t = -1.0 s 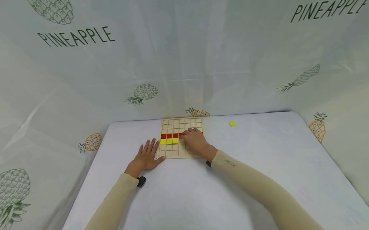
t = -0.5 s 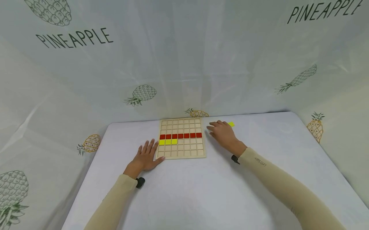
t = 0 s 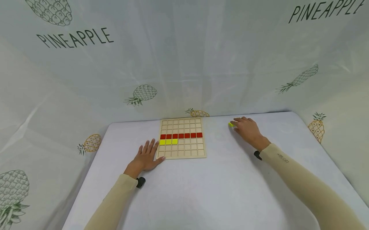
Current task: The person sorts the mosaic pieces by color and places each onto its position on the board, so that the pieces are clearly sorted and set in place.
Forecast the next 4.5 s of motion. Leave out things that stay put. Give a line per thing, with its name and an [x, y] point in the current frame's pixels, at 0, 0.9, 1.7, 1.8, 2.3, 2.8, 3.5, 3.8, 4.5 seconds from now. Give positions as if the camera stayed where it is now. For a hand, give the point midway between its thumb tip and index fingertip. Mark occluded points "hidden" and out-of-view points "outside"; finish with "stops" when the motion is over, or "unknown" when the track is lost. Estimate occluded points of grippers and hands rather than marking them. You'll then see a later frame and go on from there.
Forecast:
yellow square mosaic tile: [231, 125] [230, 125] [227, 126] [223, 126] [204, 133] [185, 139] [180, 141] stops
right hand: [236, 127] [233, 126] [231, 127] [227, 128] [207, 134] [187, 140] [182, 143] [181, 143] [186, 146]

